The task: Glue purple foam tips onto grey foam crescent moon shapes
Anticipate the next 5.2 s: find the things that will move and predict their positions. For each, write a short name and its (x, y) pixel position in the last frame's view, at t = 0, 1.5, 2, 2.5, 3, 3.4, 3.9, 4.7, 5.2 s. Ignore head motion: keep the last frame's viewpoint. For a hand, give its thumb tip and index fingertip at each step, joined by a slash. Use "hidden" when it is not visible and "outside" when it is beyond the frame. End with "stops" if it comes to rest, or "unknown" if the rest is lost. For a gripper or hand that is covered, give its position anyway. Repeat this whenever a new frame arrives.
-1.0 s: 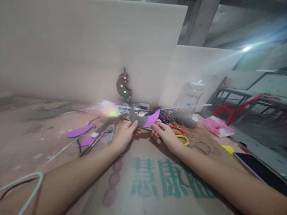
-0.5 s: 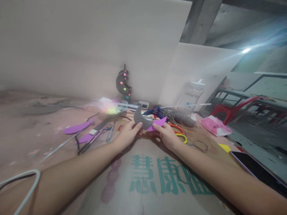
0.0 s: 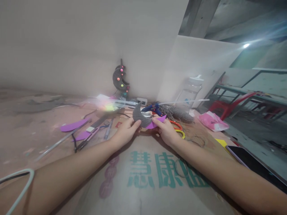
grey and purple foam crescent: (146, 122) (145, 120) (144, 119) (144, 120) (145, 121) (145, 121) (145, 120) (144, 122) (139, 122)
left hand: (142, 121)/(141, 125) (142, 120)/(141, 124) (141, 119)/(141, 125) (141, 119)/(140, 124) (141, 120)/(140, 126) (141, 120)/(140, 125) (142, 120)/(140, 124) (142, 120)/(138, 125) (139, 118)/(138, 120)
right hand: (152, 119)/(151, 121) (148, 121)/(149, 126) (150, 120)/(149, 124) (149, 121)/(149, 124) (149, 121)/(149, 125) (150, 120)/(150, 124) (149, 121)/(150, 124) (150, 119)/(150, 123) (144, 129)/(143, 125)

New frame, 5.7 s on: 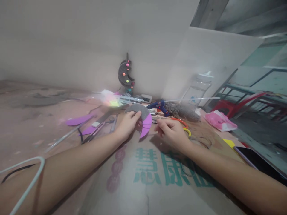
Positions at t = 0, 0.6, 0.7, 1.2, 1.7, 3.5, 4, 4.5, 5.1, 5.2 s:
blue hot glue gun: (158, 106) (158, 106) (159, 105) (166, 101) (168, 116) hidden (164, 127) stops
right hand: (157, 119)/(156, 129) (168, 110)/(168, 107) (164, 110)/(163, 106) (160, 107)/(160, 110) (166, 118)/(165, 126) unknown

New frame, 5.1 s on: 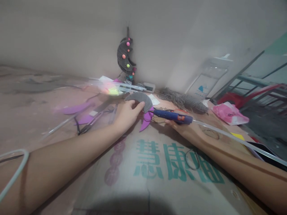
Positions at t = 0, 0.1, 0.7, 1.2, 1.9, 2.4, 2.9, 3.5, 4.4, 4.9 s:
blue hot glue gun: (174, 116) (174, 116) (175, 114) (175, 114) (176, 112) (178, 112) (178, 105) (165, 91) (163, 94) (163, 94)
right hand: (165, 118)/(168, 119) (165, 118)/(169, 119) (166, 117)/(169, 114) (168, 116)/(170, 117) (168, 115)/(170, 112) (171, 115)/(172, 115) (174, 108)/(173, 115) (163, 95)/(164, 97) outside unknown

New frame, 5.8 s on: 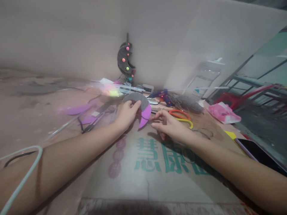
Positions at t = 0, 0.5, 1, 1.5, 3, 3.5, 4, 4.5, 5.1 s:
grey and purple foam crescent: (144, 103) (147, 106) (149, 107) (151, 111) (153, 109) (155, 110) (156, 108) (156, 108) (159, 105)
left hand: (142, 101)/(139, 107) (144, 104)/(141, 110) (147, 106)/(145, 110) (150, 108)/(149, 113) (152, 108)/(148, 115) (154, 112)/(150, 117) (156, 121)/(152, 121) (155, 114)/(151, 120) (151, 108)/(152, 114)
right hand: (151, 124)/(157, 119) (160, 115)/(159, 116) (160, 113)/(160, 115) (161, 112)/(161, 113) (158, 114)/(159, 121) (157, 115)/(157, 120) (159, 113)/(160, 118) (158, 114)/(160, 118) (162, 111)/(162, 115)

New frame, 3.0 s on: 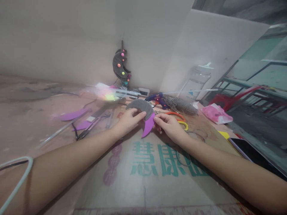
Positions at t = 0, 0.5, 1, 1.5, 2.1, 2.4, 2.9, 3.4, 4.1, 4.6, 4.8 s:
grey and purple foam crescent: (148, 112) (150, 113) (151, 112) (151, 112) (154, 108) (151, 111) (148, 114) (148, 114) (150, 116) (147, 114) (147, 113)
left hand: (147, 112)/(144, 119) (149, 115)/(145, 121) (152, 124)/(147, 124) (150, 117)/(147, 124) (147, 111)/(148, 118) (151, 116)/(146, 122) (147, 114)/(142, 120) (148, 115)/(140, 122) (149, 116)/(141, 124) (146, 113)/(141, 121) (145, 112)/(140, 120)
right hand: (153, 118)/(154, 124) (152, 119)/(153, 123) (154, 117)/(156, 122) (154, 117)/(155, 121) (157, 114)/(157, 118) (153, 117)/(154, 121) (159, 112)/(161, 112) (153, 119)/(151, 119) (155, 115)/(156, 123) (170, 107)/(168, 106) (171, 103)/(169, 103)

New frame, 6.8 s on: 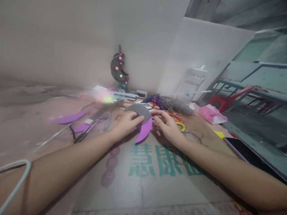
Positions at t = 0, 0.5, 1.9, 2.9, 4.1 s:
right hand: (154, 117)/(151, 113) (153, 118)/(152, 122) (150, 120)/(153, 128) (149, 121)/(150, 128) (157, 114)/(159, 112)

